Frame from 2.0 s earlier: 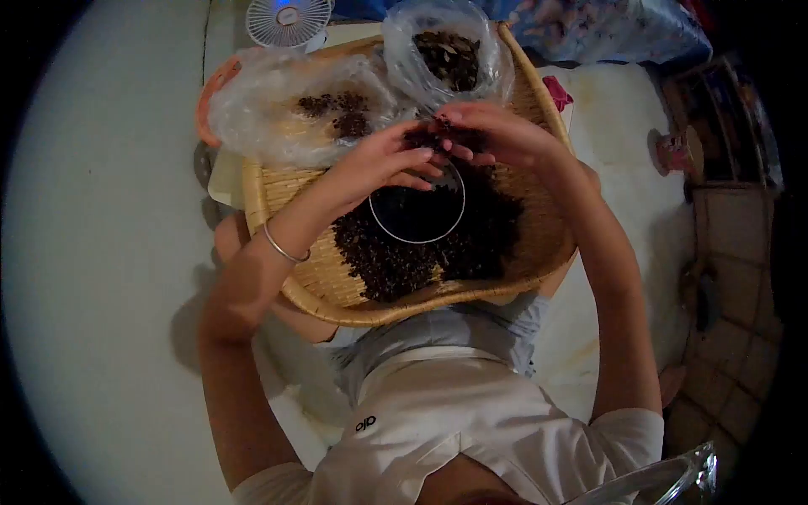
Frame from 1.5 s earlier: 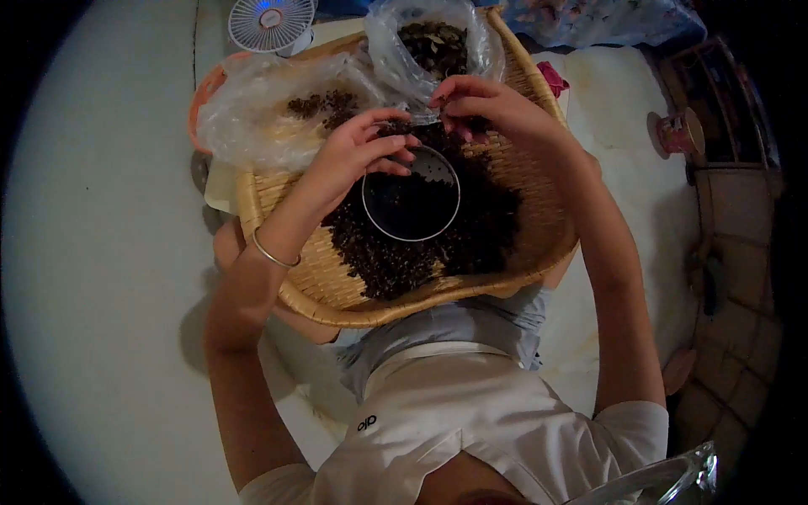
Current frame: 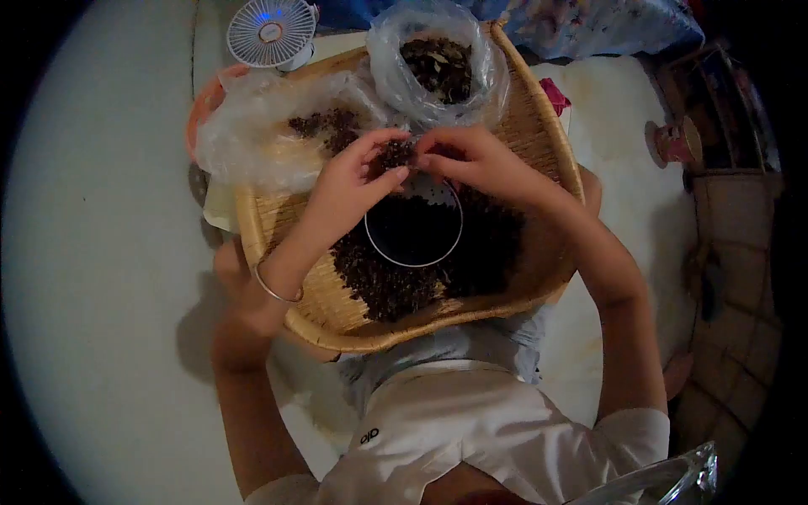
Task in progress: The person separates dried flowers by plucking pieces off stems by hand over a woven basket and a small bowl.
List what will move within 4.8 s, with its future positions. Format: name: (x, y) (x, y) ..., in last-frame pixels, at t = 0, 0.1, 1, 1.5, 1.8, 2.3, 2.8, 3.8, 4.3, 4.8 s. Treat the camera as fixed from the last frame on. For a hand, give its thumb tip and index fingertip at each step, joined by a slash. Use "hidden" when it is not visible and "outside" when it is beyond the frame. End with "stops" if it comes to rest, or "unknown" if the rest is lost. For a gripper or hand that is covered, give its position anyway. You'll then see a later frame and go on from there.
dark dried flower sprig: (398, 154) (397, 154) (397, 154) (395, 152) (395, 155) (392, 157) (399, 169) stops
left hand: (404, 172)/(408, 136) (403, 172)/(406, 139) (403, 172)/(405, 135) (400, 170)/(402, 135) (398, 171)/(402, 137) (397, 174)/(404, 139) (403, 190)/(414, 147) (396, 190)/(409, 150) (395, 190)/(413, 155) (397, 189)/(412, 156)
right hand: (424, 166)/(422, 164) (425, 167)/(422, 164) (424, 163)/(424, 155) (423, 161)/(423, 148) (426, 165)/(422, 157) (427, 166)/(426, 164) (423, 163)/(424, 158) (423, 169)/(423, 177) stops

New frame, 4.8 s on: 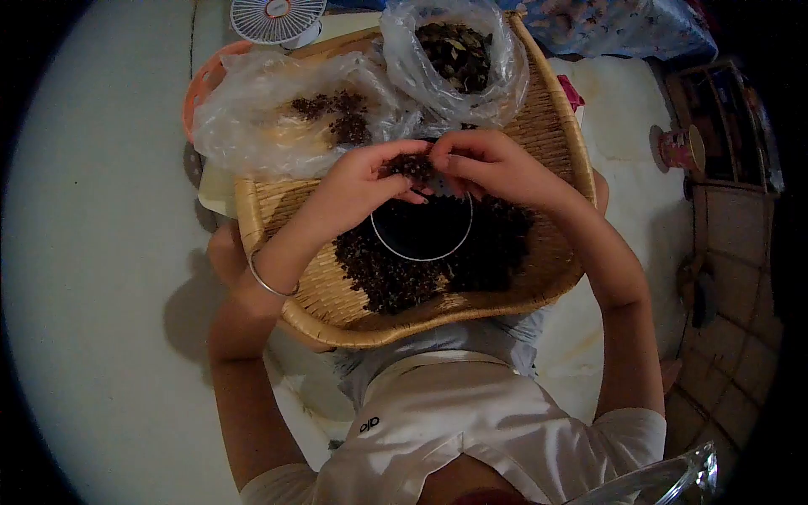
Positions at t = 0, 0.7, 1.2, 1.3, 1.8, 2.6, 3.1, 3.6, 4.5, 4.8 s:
left hand: (411, 181)/(428, 147) (411, 179)/(429, 148) (409, 182)/(429, 149) (409, 182)/(429, 149) (407, 179)/(429, 151) (410, 179)/(434, 169) (407, 179)/(428, 166) (400, 175)/(425, 154) (399, 189)/(431, 166) (405, 197)/(438, 170)

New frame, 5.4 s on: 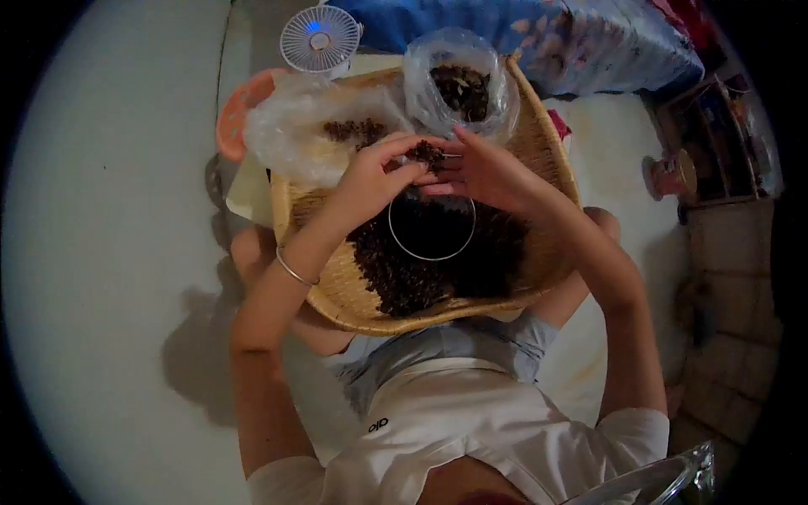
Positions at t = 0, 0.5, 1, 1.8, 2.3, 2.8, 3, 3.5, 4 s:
dark dried flower sprig: (428, 155) (450, 162) (449, 173) (442, 162) (443, 168) (440, 168) (441, 163) (445, 170) (449, 171)
left hand: (421, 167)/(436, 142) (431, 173)/(433, 145) (428, 172)/(430, 160) (423, 162)/(425, 155) (430, 169)/(431, 160) (426, 170)/(429, 161) (424, 168)/(427, 158) (432, 175)/(434, 164) (436, 177)/(438, 166)
right hand: (456, 126)/(426, 150) (461, 129)/(431, 150) (455, 139)/(426, 159) (455, 160)/(434, 164) (451, 171)/(433, 164) (451, 171)/(435, 161) (452, 169)/(440, 159) (449, 181)/(438, 168) (447, 183)/(438, 171)

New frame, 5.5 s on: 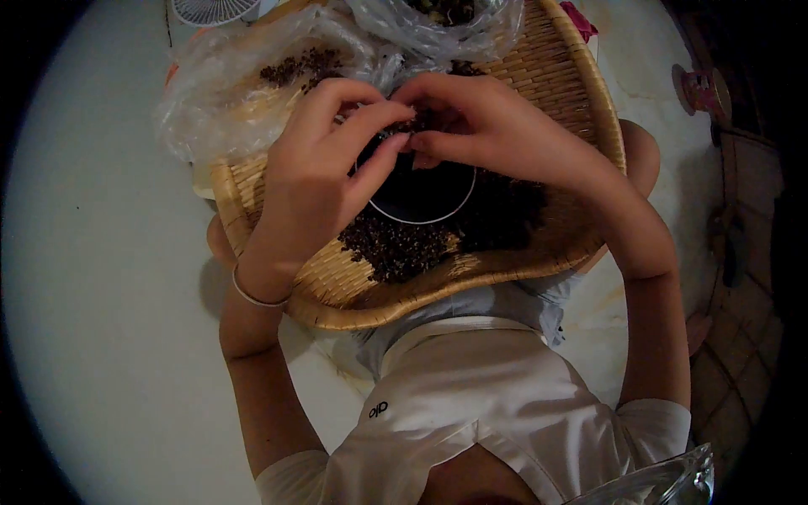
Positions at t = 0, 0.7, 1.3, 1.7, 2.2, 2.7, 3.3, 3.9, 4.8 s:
dark dried flower sprig: (414, 122) (404, 126) (404, 122) (405, 125) (404, 127) (396, 128) (398, 128) (390, 124) (389, 120)
left hand: (392, 137)/(397, 116) (388, 145)/(386, 124) (384, 134)/(380, 108) (386, 136)/(384, 112) (385, 136)/(386, 113) (379, 132)/(381, 111) (377, 129)/(382, 112) (368, 123)/(374, 106) (368, 119)/(373, 101)
right hand: (417, 145)/(403, 116) (414, 149)/(397, 121) (424, 122)/(390, 98) (421, 115)/(399, 105) (419, 115)/(398, 108) (418, 127)/(408, 138) (420, 120)/(406, 136) (416, 125)/(405, 139) (411, 118)/(405, 127)

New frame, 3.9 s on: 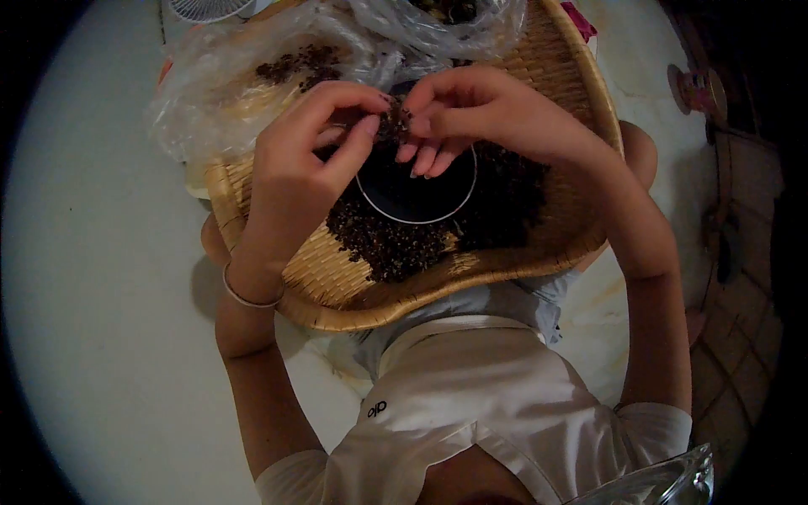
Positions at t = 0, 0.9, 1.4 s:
left hand: (371, 121)/(377, 103) (371, 117)/(376, 98) (361, 114)/(363, 92)

